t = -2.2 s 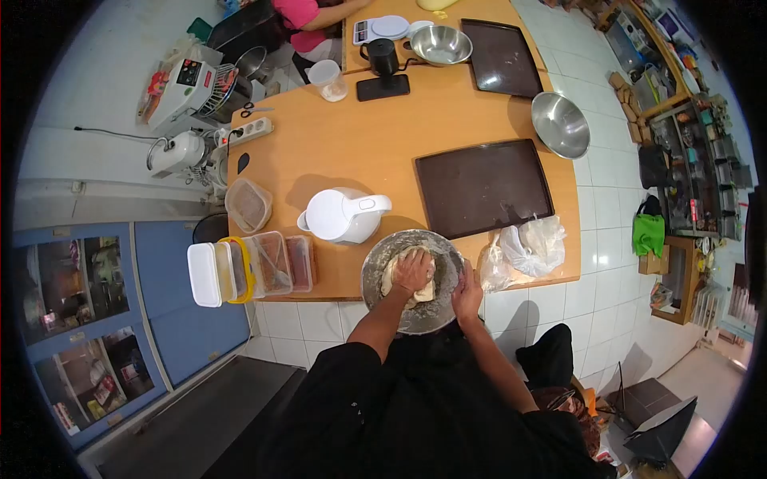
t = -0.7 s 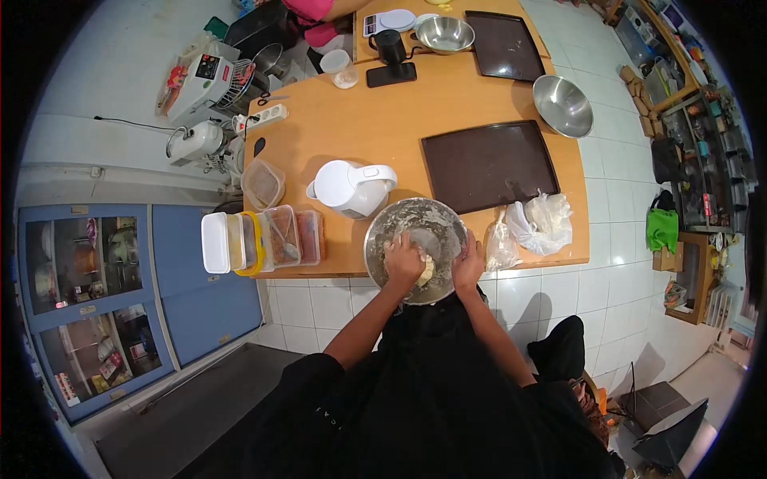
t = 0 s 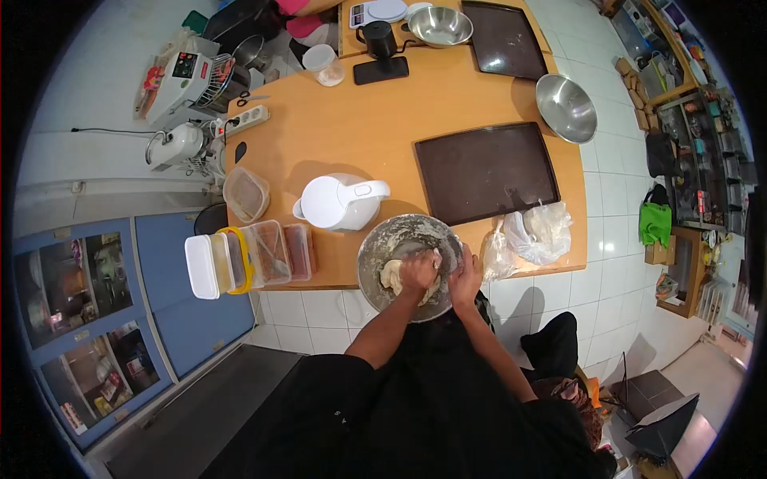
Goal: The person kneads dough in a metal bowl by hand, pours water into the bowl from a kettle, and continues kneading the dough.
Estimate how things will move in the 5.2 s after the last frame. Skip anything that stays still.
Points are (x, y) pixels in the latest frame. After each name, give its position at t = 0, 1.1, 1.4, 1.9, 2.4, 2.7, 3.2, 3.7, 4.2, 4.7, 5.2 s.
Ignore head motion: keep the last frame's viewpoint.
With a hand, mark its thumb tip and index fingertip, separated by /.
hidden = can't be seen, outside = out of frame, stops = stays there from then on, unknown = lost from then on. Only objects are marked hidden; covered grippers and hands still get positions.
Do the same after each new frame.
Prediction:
lump of pale dough: (407, 277) (410, 269) (411, 279) (406, 283) (422, 275) (422, 278) (410, 283) (408, 288) (415, 281) (415, 261) (418, 266)
left hand: (436, 257)/(430, 258) (430, 266)/(427, 246) (427, 281)/(420, 265) (428, 293)/(430, 272) (408, 273)/(419, 251) (429, 274)/(422, 249) (420, 264)/(407, 256) (422, 267)/(406, 270) (430, 260)/(420, 253) (433, 243)/(424, 236) (424, 266)/(418, 240)

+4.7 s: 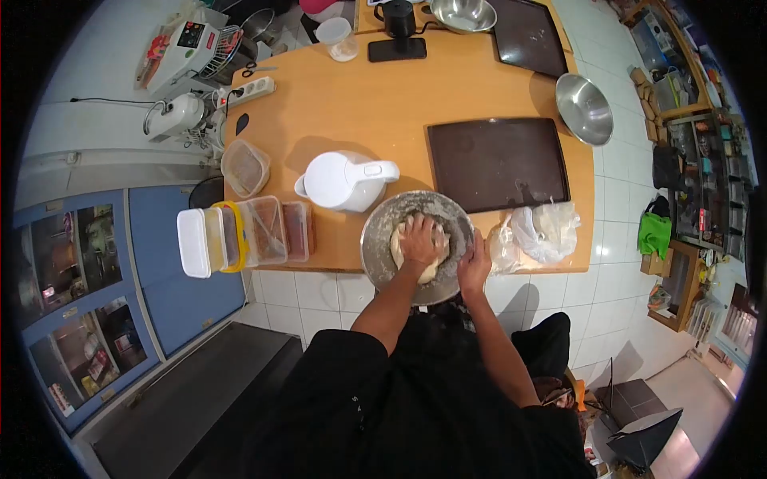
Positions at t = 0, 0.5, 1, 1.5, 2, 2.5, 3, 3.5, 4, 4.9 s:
lump of pale dough: (419, 249) (423, 255) (422, 281) (415, 269) (415, 248) (412, 250) (416, 234) (413, 246) (408, 251) (406, 270)
left hand: (440, 232)/(431, 224) (429, 254)/(424, 227) (429, 271)/(417, 264) (428, 251)/(422, 242) (424, 212)/(419, 212) (433, 270)/(441, 235) (427, 227)/(423, 214) (412, 241)/(408, 227) (407, 250)/(398, 222) (412, 250)/(401, 251)
right hand: (472, 247)/(477, 229) (471, 249)/(477, 231) (469, 252)/(477, 233) (467, 250)/(475, 232) (467, 250)/(474, 231) (463, 247)/(470, 228) (465, 245)/(469, 225) (462, 237)/(466, 220) (468, 234)/(472, 216) (458, 234)/(462, 217)

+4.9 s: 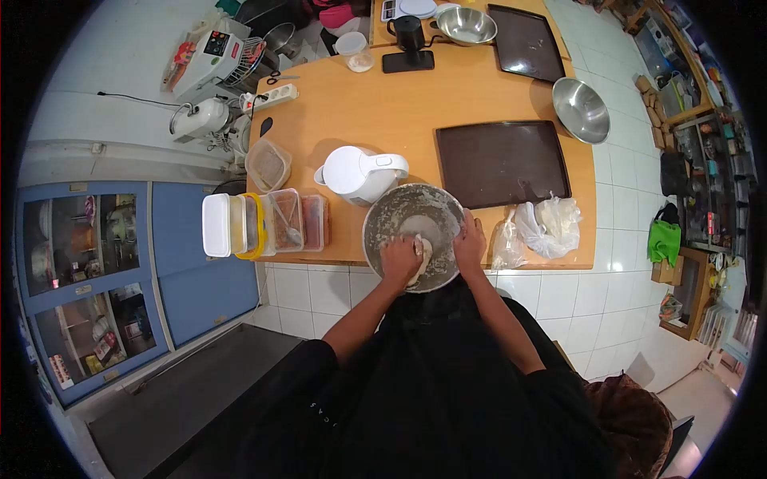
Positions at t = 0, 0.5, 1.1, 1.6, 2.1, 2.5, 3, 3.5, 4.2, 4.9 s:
lump of pale dough: (413, 259) (421, 242) (418, 239) (413, 259) (412, 253) (415, 238) stops
white electric kettle: (358, 175) (358, 175) (358, 175) (358, 175) (358, 175) (358, 175) (358, 175) (358, 175) (353, 176) (358, 149)
left hand: (419, 239)/(409, 241) (421, 221)/(413, 219) (428, 226)/(424, 208) (428, 253)/(420, 242) (429, 239)/(421, 239) (434, 213)/(429, 212) (423, 200)/(427, 212) (428, 259)/(424, 237) (404, 262)/(403, 252) (403, 264)/(403, 254)
right hand: (462, 225)/(465, 208) (463, 227)/(465, 208) (463, 227)/(466, 211) (463, 226)/(464, 211) (463, 230)/(465, 210) (463, 225)/(464, 210) (462, 227)/(465, 212) (459, 218)/(464, 202) (364, 156)/(387, 174) (386, 119)/(394, 143)

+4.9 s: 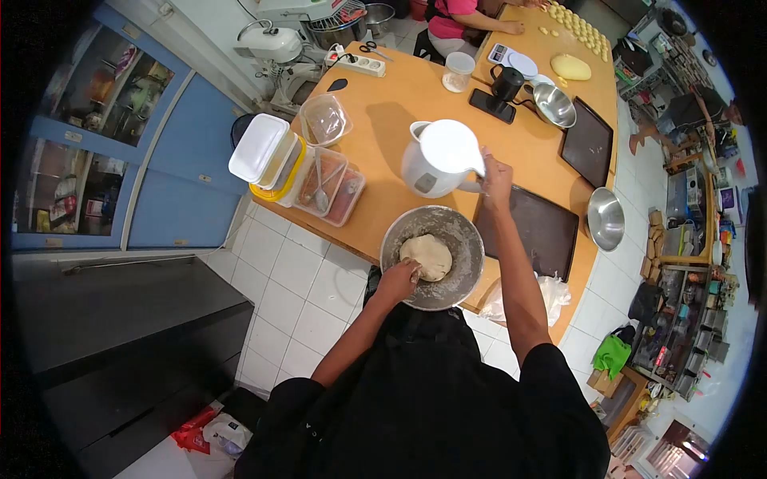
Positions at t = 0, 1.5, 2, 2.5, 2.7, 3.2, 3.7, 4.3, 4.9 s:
white electric kettle: (441, 158) (498, 241) (494, 245) (490, 245) stops
right hand: (485, 150)/(479, 171) (525, 239)/(533, 253) (512, 244)/(521, 256) (501, 246)/(512, 256) (497, 246)/(510, 256) (491, 247)/(506, 255) (489, 247)/(505, 256) (489, 249)/(504, 256) (501, 239)/(515, 250)

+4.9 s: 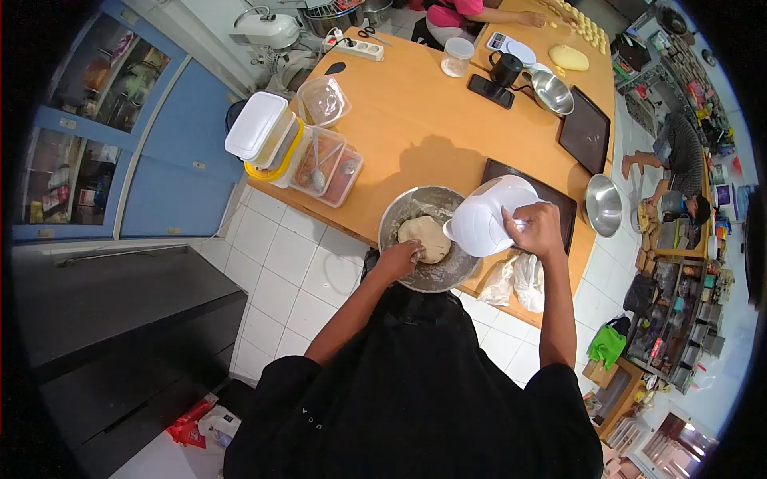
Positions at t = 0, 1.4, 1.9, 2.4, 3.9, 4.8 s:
white electric kettle: (491, 217) (471, 148) (433, 139) (435, 147) stops
left hand: (414, 258)/(421, 246) (417, 255)/(423, 248) (420, 255)/(423, 246) (418, 247)/(410, 226) (446, 245)/(455, 230) (438, 258)/(446, 240)
right hand: (505, 214)/(519, 225) (513, 136)/(512, 165) (476, 132)/(472, 158) (474, 145)/(469, 170) (483, 239)/(485, 231) (479, 237)/(481, 230)

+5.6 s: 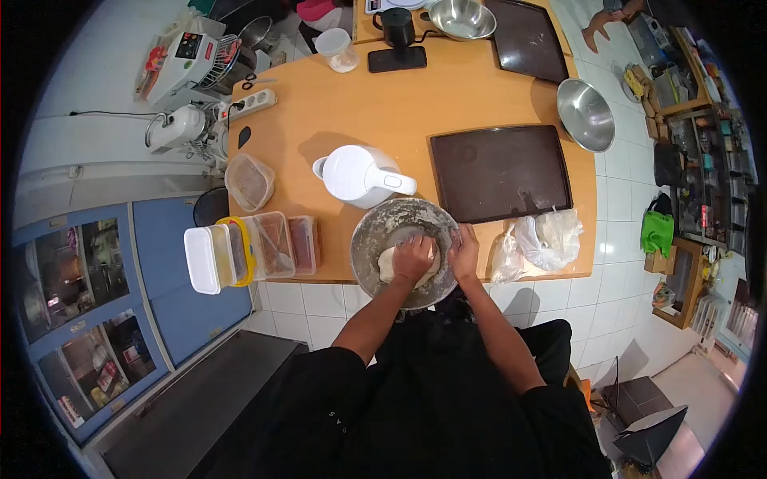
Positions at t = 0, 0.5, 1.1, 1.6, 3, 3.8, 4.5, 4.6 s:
lump of pale dough: (409, 263) (408, 249) (408, 253) (405, 262) (403, 265) (403, 244) (409, 250) (410, 248)
left hand: (431, 244)/(426, 246) (432, 230)/(427, 226) (430, 245)/(427, 229) (418, 271)/(425, 263) (419, 249)/(414, 250) (423, 224)/(419, 226) (404, 241)/(384, 227) (408, 241)/(389, 225)

